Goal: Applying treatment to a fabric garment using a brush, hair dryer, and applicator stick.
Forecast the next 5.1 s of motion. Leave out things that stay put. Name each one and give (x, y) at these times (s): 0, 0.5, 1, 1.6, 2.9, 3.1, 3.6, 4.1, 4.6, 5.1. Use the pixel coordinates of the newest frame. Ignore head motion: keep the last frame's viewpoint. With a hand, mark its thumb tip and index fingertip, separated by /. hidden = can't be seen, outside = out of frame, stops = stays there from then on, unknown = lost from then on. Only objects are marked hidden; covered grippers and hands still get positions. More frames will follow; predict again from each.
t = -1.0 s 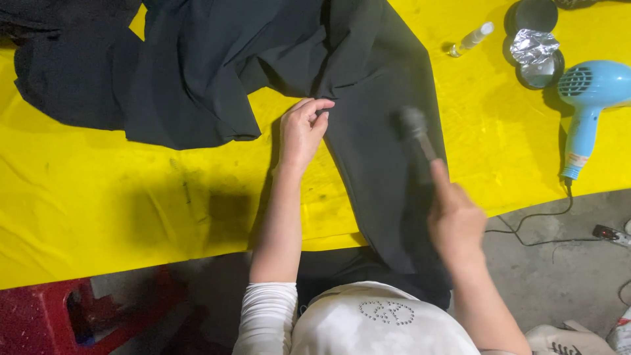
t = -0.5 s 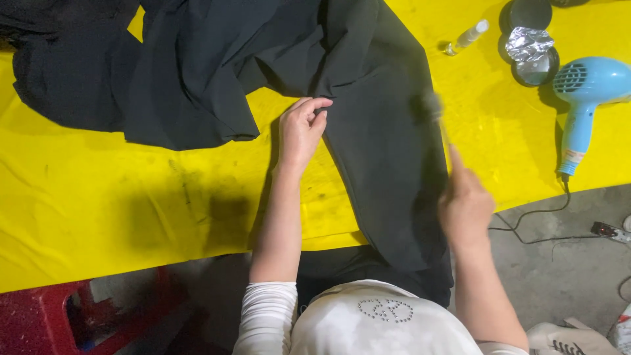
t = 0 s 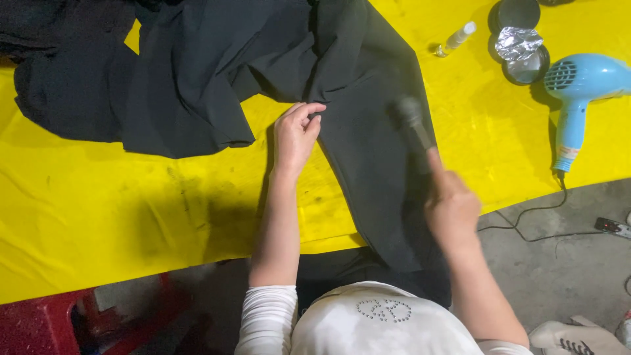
applicator stick with dark padded tip: (421, 133) (407, 125) (414, 138) (437, 137) (460, 130) stops
small clear spray bottle with white top: (455, 39) (455, 39) (455, 39) (455, 39) (455, 39) (463, 35) (415, 113) (403, 133) (408, 137) (407, 127)
right hand: (441, 182)/(430, 154) (430, 167)/(415, 141) (438, 179)/(426, 152) (458, 181)/(446, 154) (444, 35)/(474, 13) (447, 33)/(451, 31) (408, 128)/(417, 62) (401, 143)/(409, 89) (416, 149)/(416, 97) (414, 135)/(415, 85)

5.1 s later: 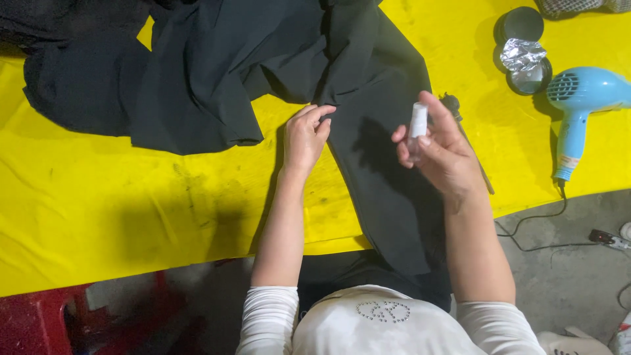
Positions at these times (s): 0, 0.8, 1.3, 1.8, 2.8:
small clear spray bottle with white top: (416, 131) (460, 100) (441, 108) (457, 82) (481, 44)
right hand: (423, 139)/(425, 91) (456, 110)/(467, 71) (424, 118)/(444, 83) (368, 159)/(351, 143) (472, 47)/(492, 23)

